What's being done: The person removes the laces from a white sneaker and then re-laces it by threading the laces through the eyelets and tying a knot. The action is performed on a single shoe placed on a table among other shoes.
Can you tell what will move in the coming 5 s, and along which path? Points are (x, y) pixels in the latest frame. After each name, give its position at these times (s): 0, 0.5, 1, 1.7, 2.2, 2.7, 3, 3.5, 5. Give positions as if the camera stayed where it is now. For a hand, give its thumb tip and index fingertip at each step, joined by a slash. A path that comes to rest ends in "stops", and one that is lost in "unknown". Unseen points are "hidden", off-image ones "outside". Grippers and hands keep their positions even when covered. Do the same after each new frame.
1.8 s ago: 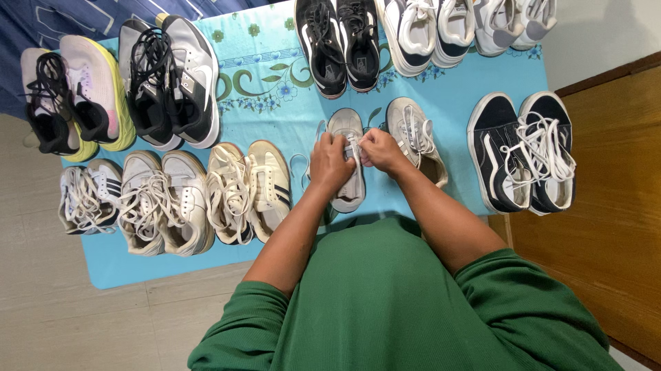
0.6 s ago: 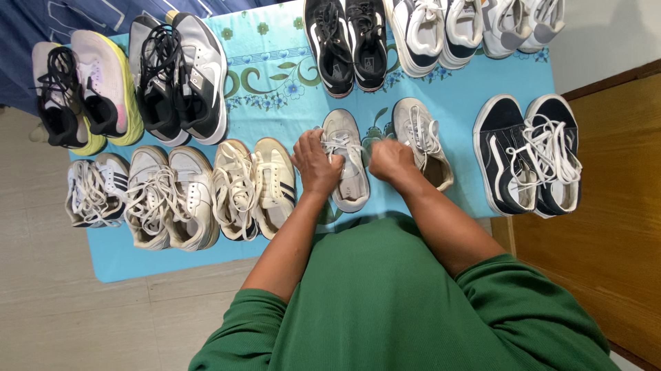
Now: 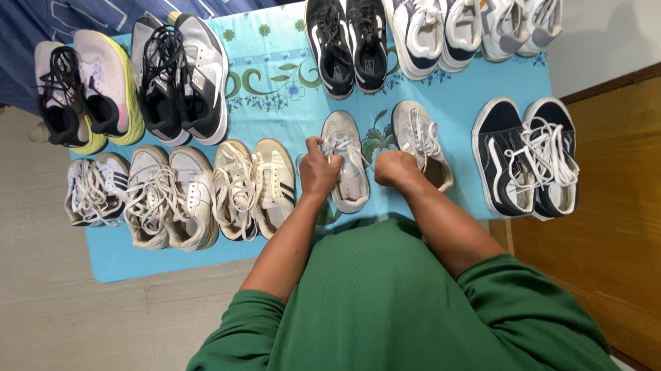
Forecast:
left hand: (336, 155)/(318, 141) (336, 157)/(320, 141) (339, 160)/(320, 141) (346, 153)/(333, 139) (346, 146)/(344, 144) (346, 149)/(344, 147) (335, 140)/(337, 136) (334, 147)/(337, 142) (349, 162)/(346, 151)
right hand: (384, 169)/(385, 169) (380, 166)/(380, 166) (364, 150)/(365, 149) (359, 150)/(361, 144) (361, 149)/(356, 142) (359, 149)/(360, 146) (359, 149)/(361, 142) (359, 143)/(364, 144) (362, 159)/(360, 141)

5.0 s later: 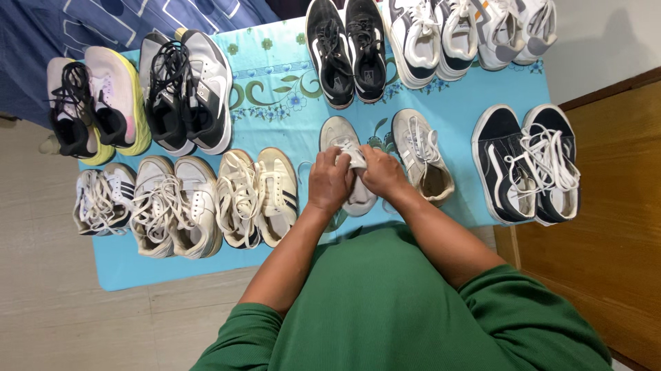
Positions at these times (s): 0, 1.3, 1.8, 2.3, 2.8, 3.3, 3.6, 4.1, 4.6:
pale grey shoelace: (348, 150) (357, 135) (366, 125) (370, 133) (352, 134) (342, 144) stops
left hand: (350, 169)/(347, 158) (354, 160)/(348, 131) (324, 134)/(320, 121) (355, 141)/(363, 140) (353, 145)/(347, 125) (349, 147)/(343, 130) (343, 151)/(343, 127) (332, 158)/(331, 155) (329, 161)/(335, 155)
right hand: (364, 166)/(361, 148) (362, 127)/(354, 117) (378, 81)/(370, 78) (398, 80)/(396, 70) (375, 113)/(366, 100) (348, 139)/(350, 145) (349, 149)/(352, 151) (344, 150)/(347, 152) (340, 152)/(343, 152)

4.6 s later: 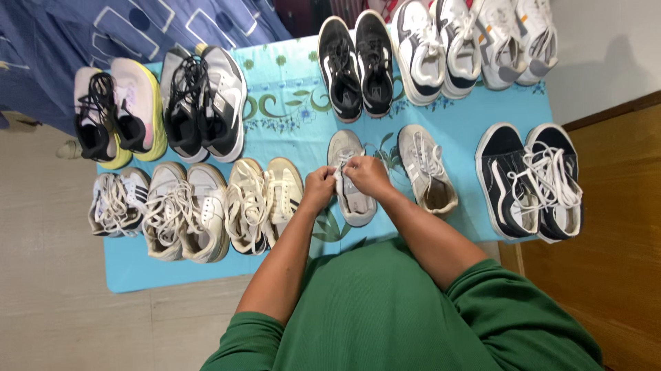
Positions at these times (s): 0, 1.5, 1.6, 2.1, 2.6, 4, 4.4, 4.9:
left hand: (334, 176)/(340, 171) (334, 176)/(333, 171) (331, 179)/(326, 173) (320, 178)/(310, 175) (336, 175)/(333, 171) (331, 175)/(329, 171) (318, 189)/(312, 176) (334, 169)/(332, 169)
right hand: (345, 169)/(348, 168) (347, 175)/(351, 166) (349, 175)/(351, 166) (349, 175)/(352, 166) (352, 175)/(352, 169) (351, 179)/(371, 179) (351, 179)/(371, 179) (352, 182)/(352, 163)

